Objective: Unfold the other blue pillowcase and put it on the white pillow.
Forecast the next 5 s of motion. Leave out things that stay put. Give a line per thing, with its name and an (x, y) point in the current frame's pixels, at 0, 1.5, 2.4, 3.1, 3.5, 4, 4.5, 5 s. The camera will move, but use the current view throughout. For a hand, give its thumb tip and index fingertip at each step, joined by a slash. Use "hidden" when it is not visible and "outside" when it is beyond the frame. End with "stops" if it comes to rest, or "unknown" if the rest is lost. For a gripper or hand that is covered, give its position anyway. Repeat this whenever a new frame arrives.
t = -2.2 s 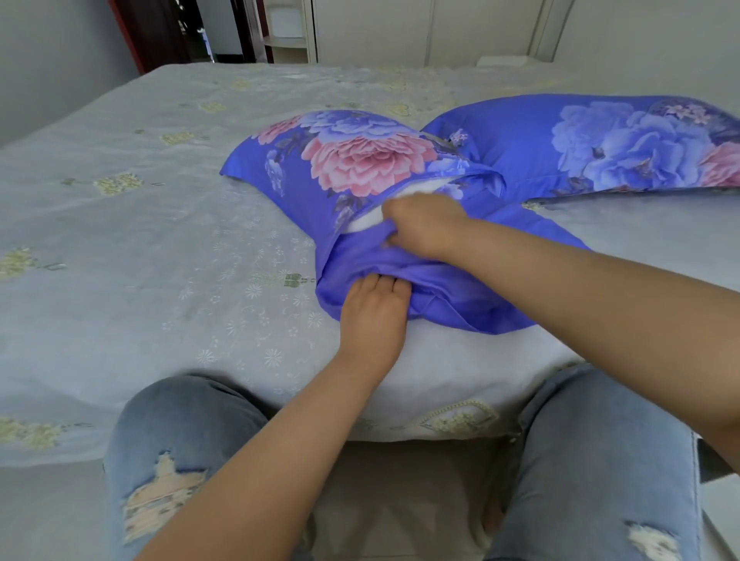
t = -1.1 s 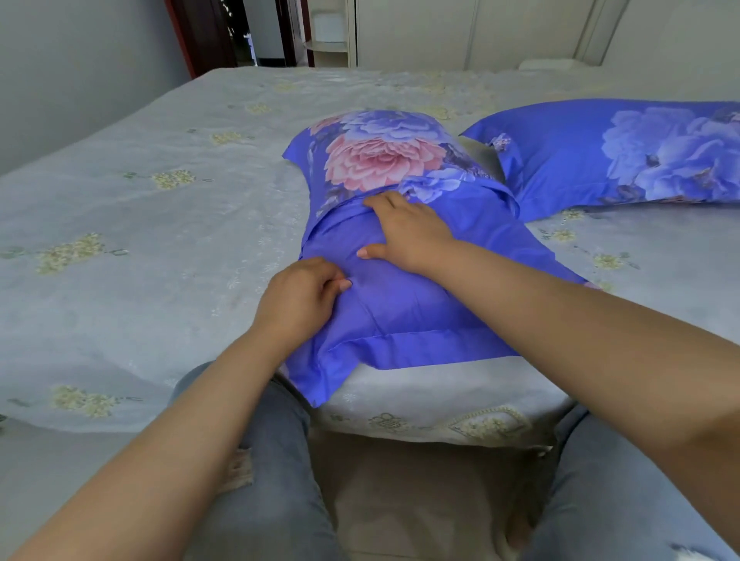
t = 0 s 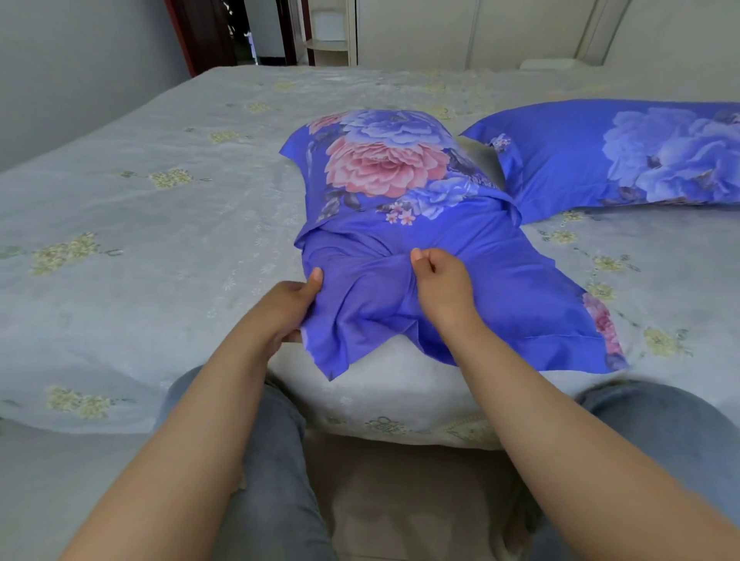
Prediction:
blue floral pillowcase: (405, 237) (414, 231) (418, 265) (412, 255) (412, 255) (416, 254) (419, 247) (415, 240)
white pillow: hidden hidden hidden hidden hidden (416, 185) (421, 165) (416, 170)
left hand: (323, 267)/(326, 303) (407, 276)/(384, 255) (406, 232)/(397, 230) (361, 194)/(353, 188) (380, 222)/(375, 214) (362, 211)/(359, 207) (399, 170)/(388, 162) (346, 175)/(345, 169)
right hand: (416, 250)/(423, 276) (467, 225)/(465, 233) (429, 265)/(449, 212) (438, 247)/(455, 237) (463, 208)/(474, 206) (485, 201)/(485, 192) (485, 187)/(483, 169) (502, 173)/(502, 167)

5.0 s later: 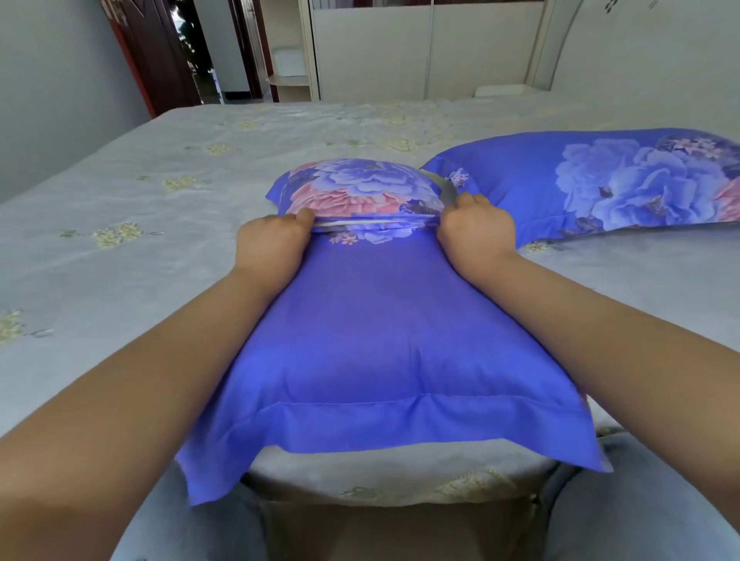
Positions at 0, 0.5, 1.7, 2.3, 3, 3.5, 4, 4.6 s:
blue floral pillowcase: (376, 295) (373, 296) (364, 306) (368, 308) (369, 311) (367, 318) (362, 316) (341, 213)
left hand: (296, 233)/(295, 227) (263, 273)/(278, 276) (321, 223)/(313, 205) (285, 248)/(287, 234) (233, 327)/(240, 322) (342, 293)/(312, 259) (286, 306)/(298, 317) (450, 177)/(413, 194)
right hand: (457, 221)/(458, 214) (470, 253)/(460, 252) (376, 213)/(367, 197) (450, 237)/(445, 226) (496, 303)/(486, 290) (393, 290)/(408, 261) (446, 291)/(471, 277) (518, 216)/(499, 224)

